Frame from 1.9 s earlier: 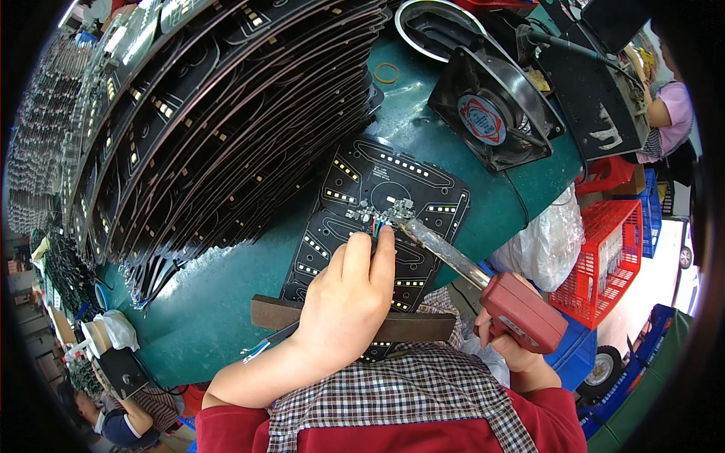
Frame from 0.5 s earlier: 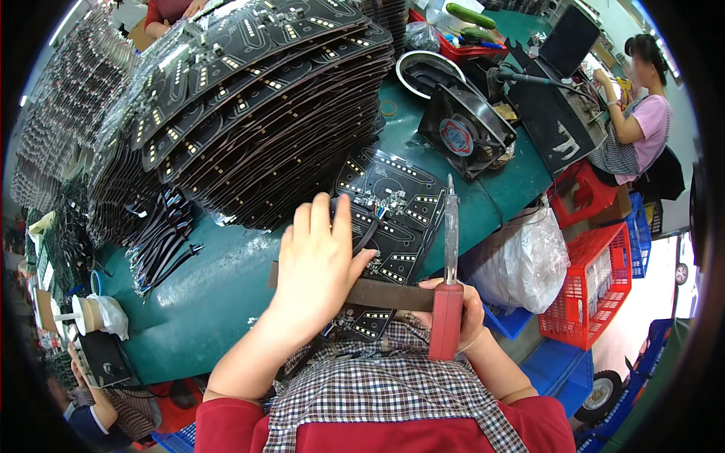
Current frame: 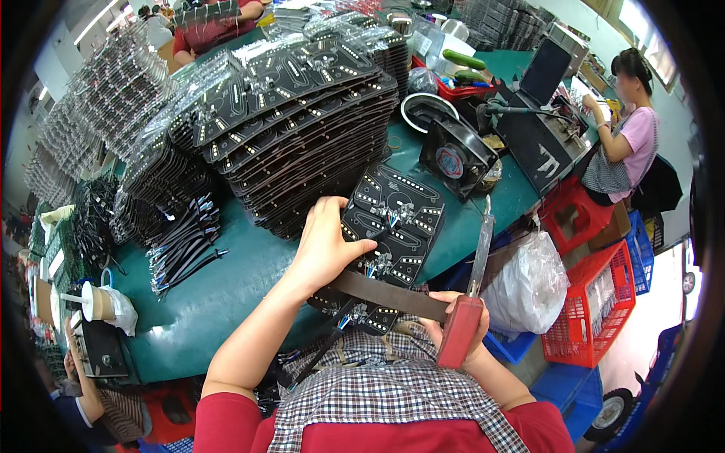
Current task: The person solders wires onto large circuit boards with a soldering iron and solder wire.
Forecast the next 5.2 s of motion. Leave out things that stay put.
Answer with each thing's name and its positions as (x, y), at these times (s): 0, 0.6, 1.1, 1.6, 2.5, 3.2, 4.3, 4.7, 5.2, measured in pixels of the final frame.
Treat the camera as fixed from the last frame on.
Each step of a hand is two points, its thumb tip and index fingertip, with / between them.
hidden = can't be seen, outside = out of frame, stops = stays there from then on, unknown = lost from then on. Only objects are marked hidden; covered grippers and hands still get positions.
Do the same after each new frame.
red soldering gun: (464, 311) (490, 301) (463, 287) (497, 290) (476, 313) (467, 337) (454, 356) stops
brown metal bar: (379, 293) (377, 300) (356, 323) (363, 314) (356, 329) (355, 339) (356, 350) (360, 344) (362, 346)
black LED circuit board panel: (377, 249) (374, 245) (149, 217) (139, 433) hidden hidden hidden hidden hidden
short black cable with colored wires: (378, 236) (354, 281) (179, 261) (159, 449) hidden hidden hidden hidden hidden
left hand: (368, 243)/(345, 203) (319, 229)/(289, 207) (113, 278)/(99, 279) outside/(132, 451) (194, 389)/(189, 384) (325, 225)/(319, 221) (424, 220)/(446, 196) (309, 335)/(296, 272) (314, 332)/(303, 281)
right hand: (420, 317)/(482, 308) (415, 325)/(459, 298) (405, 318)/(480, 273) (444, 301)/(496, 268) (421, 328)/(450, 308) (412, 346)/(470, 326) (396, 357)/(462, 350) (399, 351)/(466, 345) (400, 352)/(472, 351)

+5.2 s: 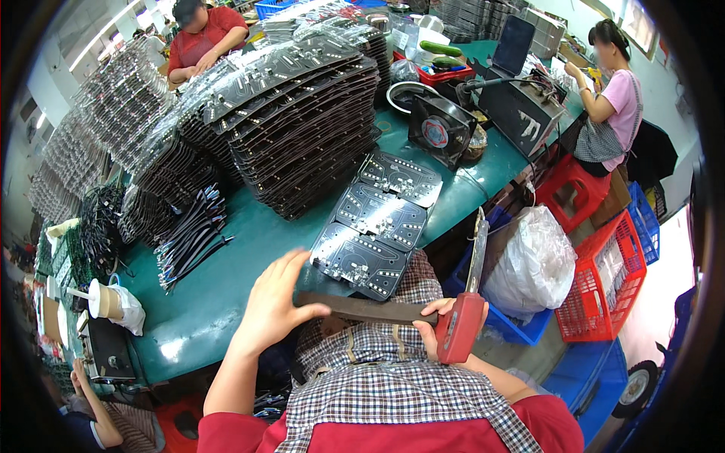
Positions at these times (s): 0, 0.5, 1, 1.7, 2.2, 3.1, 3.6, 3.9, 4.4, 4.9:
red soldering gun: (464, 313) (492, 309) (471, 239) (480, 235) (513, 231) (463, 267) (484, 328) (473, 328) (470, 324) (466, 327)
brown metal bar: (369, 310) (370, 281) (386, 215) (372, 208) (378, 204) stops
short black cable with colored wires: hidden hidden hidden hidden hidden (315, 294) (335, 305) (335, 307) (338, 304) (287, 345)
left hand: (321, 308)/(308, 256) (300, 271)/(303, 242) (317, 209)/(332, 188) (339, 247)/(327, 210) (241, 251)/(234, 237) (351, 289)/(359, 272) (334, 309)/(344, 288) stops
right hand: (411, 324)/(483, 305) (423, 310)/(461, 296) (426, 246)/(476, 221) (434, 249)/(459, 223) (474, 244)/(492, 220) (409, 311)/(442, 242) (475, 372)/(476, 308) (459, 377)/(461, 311) (457, 369)/(462, 310) (441, 375)/(456, 312)

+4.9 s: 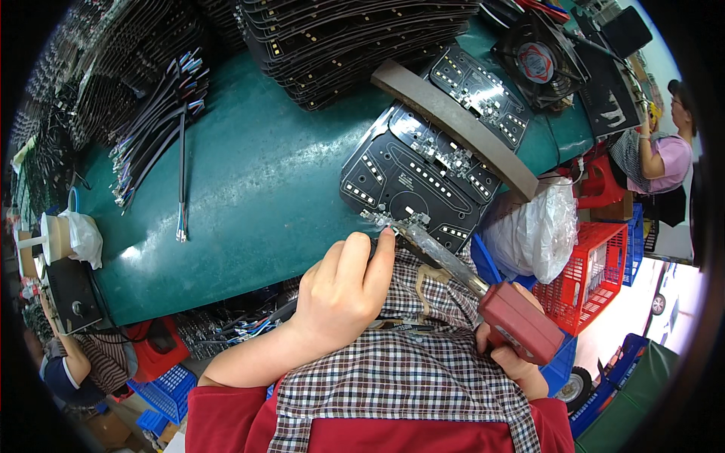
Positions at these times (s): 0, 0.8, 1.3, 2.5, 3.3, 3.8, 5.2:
red soldering gun: (507, 313) (521, 298) (561, 324) (513, 313) (527, 314) (516, 228) (500, 312)
short black cable with colored wires: (289, 308) (288, 311) (288, 311) (298, 316) (289, 318) (357, 222) (366, 235)
left hand: (363, 263)/(384, 231) (364, 264)/(387, 231) (370, 263)/(388, 230) (374, 266)/(399, 234) (376, 259)/(388, 226) (363, 231)/(371, 216) (368, 241)/(378, 217)
right hand: (467, 360)/(499, 288) (513, 350)/(514, 266) (518, 387)/(531, 315) (477, 352)/(496, 295) (496, 350)/(500, 303) (488, 279)/(482, 218) (465, 352)/(484, 294)

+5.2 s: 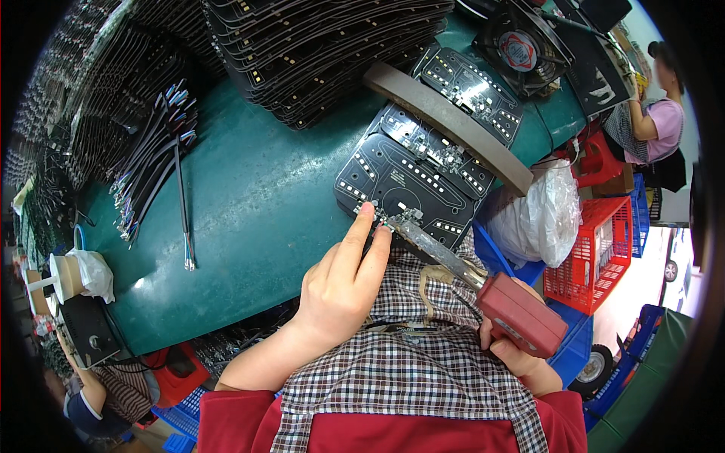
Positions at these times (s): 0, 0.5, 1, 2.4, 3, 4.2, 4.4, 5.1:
red soldering gun: (507, 306) (516, 311) (517, 308) (527, 310) (517, 306) (505, 314) stops
short black cable with colored wires: (367, 247) (369, 246) (370, 252) (355, 230) (381, 227) (378, 237) (378, 238) (388, 230)
left hand: (370, 252)/(376, 228) (369, 252)/(378, 229) (377, 252)/(389, 237) (369, 228)/(380, 216) (379, 243)/(386, 223) (375, 244)/(389, 227) (376, 244)/(388, 227) (382, 246)/(391, 228)
right hand: (477, 348)/(490, 289) (477, 343)/(481, 318) (478, 344)/(485, 313) (494, 350)/(498, 303) (483, 342)/(487, 299) (479, 347)/(482, 322) (473, 343)/(484, 316) (470, 349)/(477, 316)

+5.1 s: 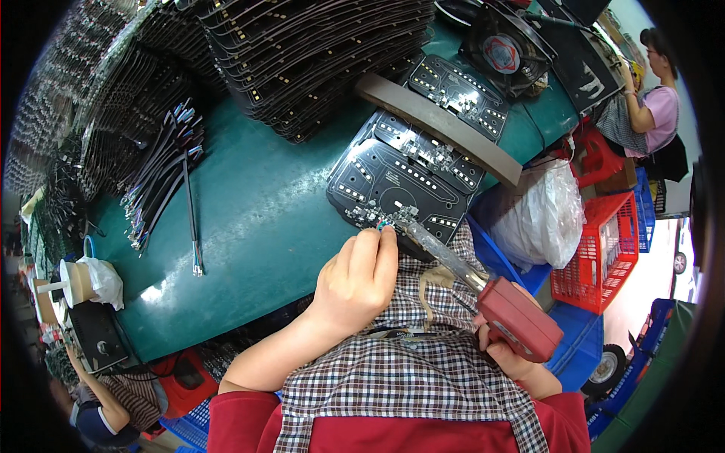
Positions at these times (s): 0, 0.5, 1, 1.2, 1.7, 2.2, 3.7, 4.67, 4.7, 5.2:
red soldering gun: (507, 309) (501, 304) (540, 281) (550, 264) (537, 234) (564, 224) (552, 200) (558, 246) (555, 247) (541, 243)
short black cable with colored wires: (382, 231) (383, 227) (367, 266) (361, 282) stops
short black cable with colored wires: (190, 213) (190, 213) (190, 213) (190, 213) (226, 202) (293, 183) (453, 266) (316, 256) (317, 254) (318, 260)
left hand: (377, 247)/(384, 229) (380, 243)/(387, 226) (386, 248)/(387, 225) (238, 179)/(218, 171) (195, 224)/(185, 199) (314, 191)/(332, 158) (477, 262)/(479, 251) (400, 211)/(417, 177) (400, 213)/(417, 179) (402, 208)/(412, 169)
right hand: (470, 347)/(476, 314) (470, 343)/(485, 298) (514, 328)/(514, 278) (536, 305)/(534, 265) (518, 271)/(526, 234) (534, 261)/(547, 219) (499, 242)/(519, 200) (542, 281)/(539, 230) (541, 283)/(534, 233) (513, 285)/(513, 256)

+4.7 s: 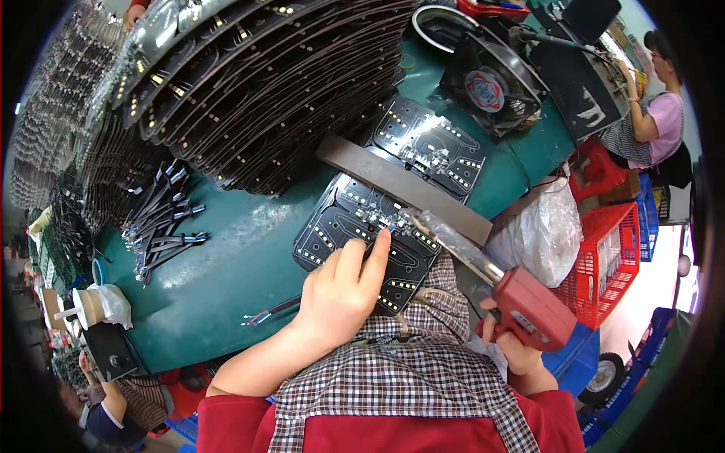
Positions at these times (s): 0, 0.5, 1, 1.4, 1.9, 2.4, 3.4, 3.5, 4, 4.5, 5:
red soldering gun: (521, 299) (513, 288) (510, 289) (509, 297) (506, 292) (509, 295) (504, 307) (502, 307) (499, 306) (546, 272) (548, 278)
short black cable with colored wires: (289, 302) (289, 302) (287, 302) (287, 304) (291, 304) (293, 311) (294, 303) (294, 302) (295, 300) (336, 288) (336, 288)
left hand: (366, 264)/(382, 234) (369, 258)/(378, 223) (364, 264)/(380, 221) (366, 266)/(380, 222) (366, 267)/(382, 221) (371, 258)/(377, 228) (369, 264)/(386, 225) (368, 266)/(386, 225) (373, 264)/(389, 225) (254, 249)/(249, 225) (156, 237)/(151, 218)
right hand: (499, 336)/(504, 281) (479, 327)/(484, 297) (479, 333)/(485, 290) (470, 331)/(484, 291) (478, 334)/(484, 290) (476, 336)/(483, 295) (467, 346)/(483, 298) (467, 347)/(480, 300) (461, 343)/(477, 301) (528, 307)/(532, 272) (530, 310)/(536, 272)

